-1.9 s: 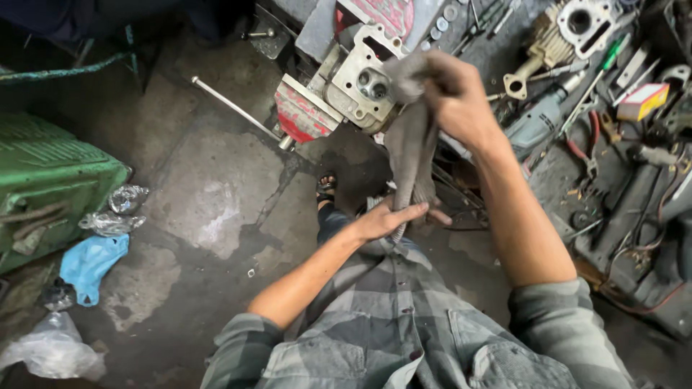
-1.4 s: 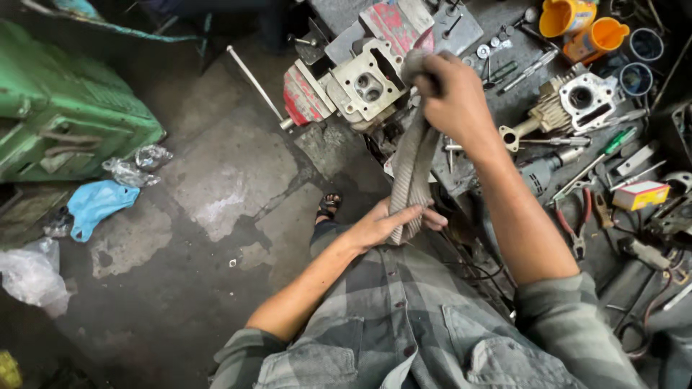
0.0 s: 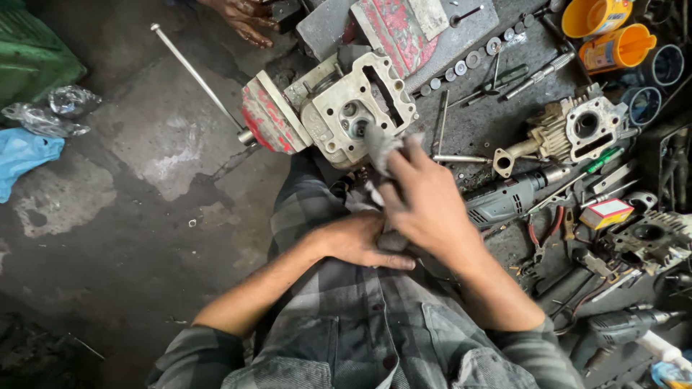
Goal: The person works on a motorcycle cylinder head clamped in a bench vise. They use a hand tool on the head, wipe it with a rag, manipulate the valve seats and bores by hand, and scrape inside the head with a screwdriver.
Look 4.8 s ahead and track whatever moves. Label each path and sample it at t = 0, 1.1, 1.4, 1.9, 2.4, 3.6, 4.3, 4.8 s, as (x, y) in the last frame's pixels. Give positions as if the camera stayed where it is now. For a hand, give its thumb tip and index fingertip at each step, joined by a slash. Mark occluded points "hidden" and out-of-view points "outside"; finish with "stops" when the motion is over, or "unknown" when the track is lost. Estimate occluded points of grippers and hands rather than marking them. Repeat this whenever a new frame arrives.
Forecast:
gray-brown ribbed rag: (383, 168) (406, 215) (386, 187) (378, 247) (403, 165) (421, 203) (371, 238) (396, 199)
left hand: (404, 273)/(409, 232) (389, 268)/(404, 230) (361, 249)/(376, 213) (354, 269)/(362, 235) (414, 265)/(410, 229) (402, 245)/(413, 226) (342, 253)/(366, 217) (399, 282)/(412, 250)
right hand: (390, 189)/(388, 158) (405, 168)/(399, 136) (393, 186)/(395, 151) (401, 264)/(404, 254) (400, 188)/(397, 157) (393, 158)/(392, 145) (390, 257)/(395, 245) (396, 241)/(391, 210)

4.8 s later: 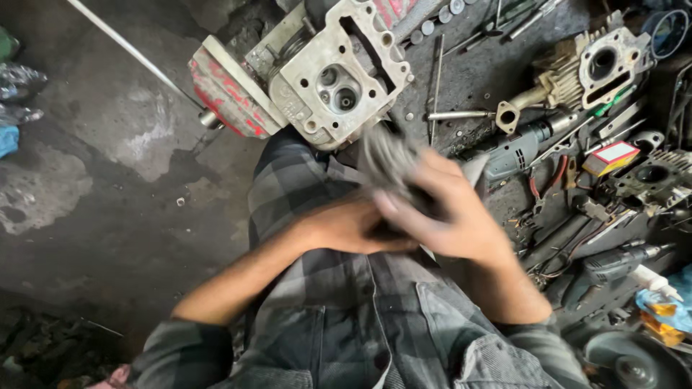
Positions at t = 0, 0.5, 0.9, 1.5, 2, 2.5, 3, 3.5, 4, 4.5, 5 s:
gray-brown ribbed rag: (391, 168) (393, 129) (369, 108) (422, 177) (416, 147) (420, 187) (425, 172) (378, 152) (353, 114) (382, 171) (550, 110)
left hand: (401, 252)/(411, 217) (424, 221)/(431, 193) (422, 211)/(426, 192) (424, 194)/(434, 170) (423, 201)/(436, 188) (422, 183)/(428, 157) (405, 193)/(405, 151) (350, 195)/(359, 191) (377, 203)/(385, 200) (381, 170)/(391, 154) (436, 181)/(463, 140)
right hand: (396, 216)/(388, 184) (420, 162)/(405, 121) (403, 154)/(377, 119) (418, 146)/(403, 120) (417, 136)/(410, 104) (433, 129)/(402, 100) (421, 109)/(396, 81) (380, 119)/(367, 99) (374, 162)/(372, 137) (381, 168)/(360, 138) (509, 118)/(540, 99)

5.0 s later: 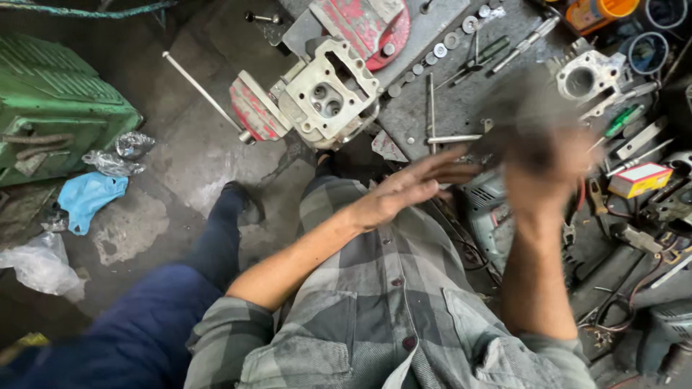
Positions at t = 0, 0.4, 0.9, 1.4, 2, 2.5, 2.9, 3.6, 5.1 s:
gray-brown ribbed rag: (530, 119) (501, 65) stops
black-and-white speckled knit rag: hidden hidden hidden hidden hidden hidden (385, 233) (305, 226) (373, 165)
left hand: (428, 187)/(457, 154) (432, 211)/(451, 209) (319, 192)/(305, 172) (289, 134)/(264, 60) (286, 167)/(279, 102) (296, 159)/(293, 95) (305, 140)/(282, 79) (346, 277)/(353, 265) (409, 244)/(423, 230)
right hand: (498, 132)/(519, 110) (441, 213)/(429, 185) (373, 240)/(369, 225) (367, 231)/(366, 224) unknown

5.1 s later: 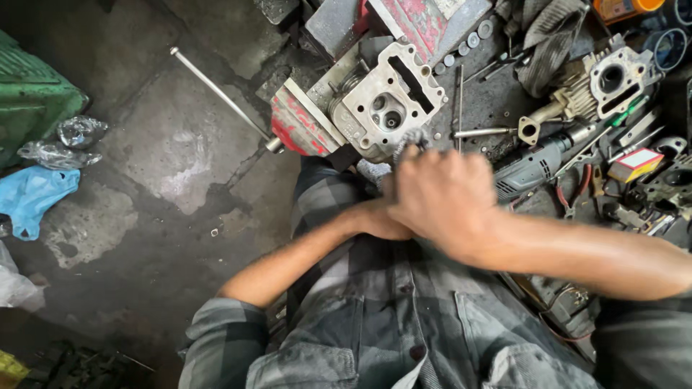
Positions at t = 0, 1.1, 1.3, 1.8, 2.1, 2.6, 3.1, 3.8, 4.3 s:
black-and-white speckled knit rag: (395, 160) (446, 215) (454, 211) (440, 231) (514, 249) (436, 186) (423, 200) (429, 200) (433, 191)
left hand: (426, 234)/(438, 218) (399, 256)/(423, 206) (431, 238)/(441, 206) (431, 216)/(429, 205) (451, 285)/(472, 220) (440, 238)/(420, 215) (441, 256)/(426, 224) (428, 249)/(394, 232) (442, 241)/(409, 227)
right hand: (420, 182)/(436, 180) (474, 230)/(470, 200) (471, 235)/(467, 217) (467, 272)/(476, 257) (533, 274)/(545, 213) (420, 153)/(428, 125) (448, 168)/(448, 147) (434, 156)/(434, 136) (434, 156)/(430, 137)

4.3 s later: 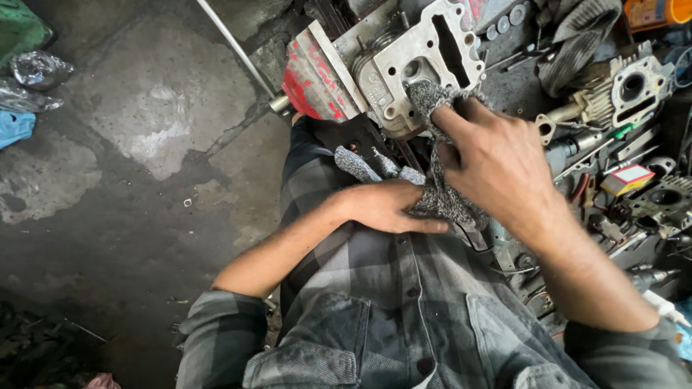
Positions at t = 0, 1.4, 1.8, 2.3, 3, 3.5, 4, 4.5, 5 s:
black-and-white speckled knit rag: (438, 182) (445, 178) (462, 192) (458, 156) (425, 160) (407, 215) (456, 178) (446, 156) (401, 196)
left hand: (439, 234)/(403, 217) (431, 219)/(415, 204) (416, 223)/(421, 189) (408, 213)/(410, 172) (356, 204)/(362, 172) (375, 242)/(388, 207) (419, 247)/(429, 192) (406, 198)/(404, 156) (377, 223)/(394, 180)
right hand: (446, 144)/(446, 122) (464, 141)/(464, 120) (496, 143)/(495, 128) (504, 141)/(486, 119) (486, 156)/(455, 111) (417, 245)/(416, 230) (451, 178)/(443, 143) (422, 103)/(409, 98) (410, 221)/(411, 208)

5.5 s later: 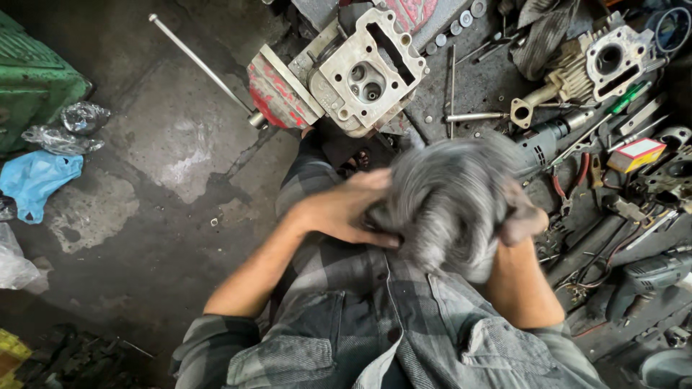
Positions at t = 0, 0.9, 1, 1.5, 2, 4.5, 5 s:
black-and-white speckled knit rag: (449, 205) (419, 170) (435, 161) (431, 185) (372, 153) (476, 75) (476, 75)
left hand: (389, 241)/(404, 188) (420, 210)/(405, 185) (420, 203)/(408, 167) (417, 218)/(411, 177) (389, 217)/(398, 184) (409, 226)/(428, 225) (389, 164)/(396, 149)
right hand: (463, 213)/(450, 186) (423, 123)/(401, 93) (444, 107)/(416, 83) (431, 130)/(427, 108) (397, 113)/(387, 86) unknown

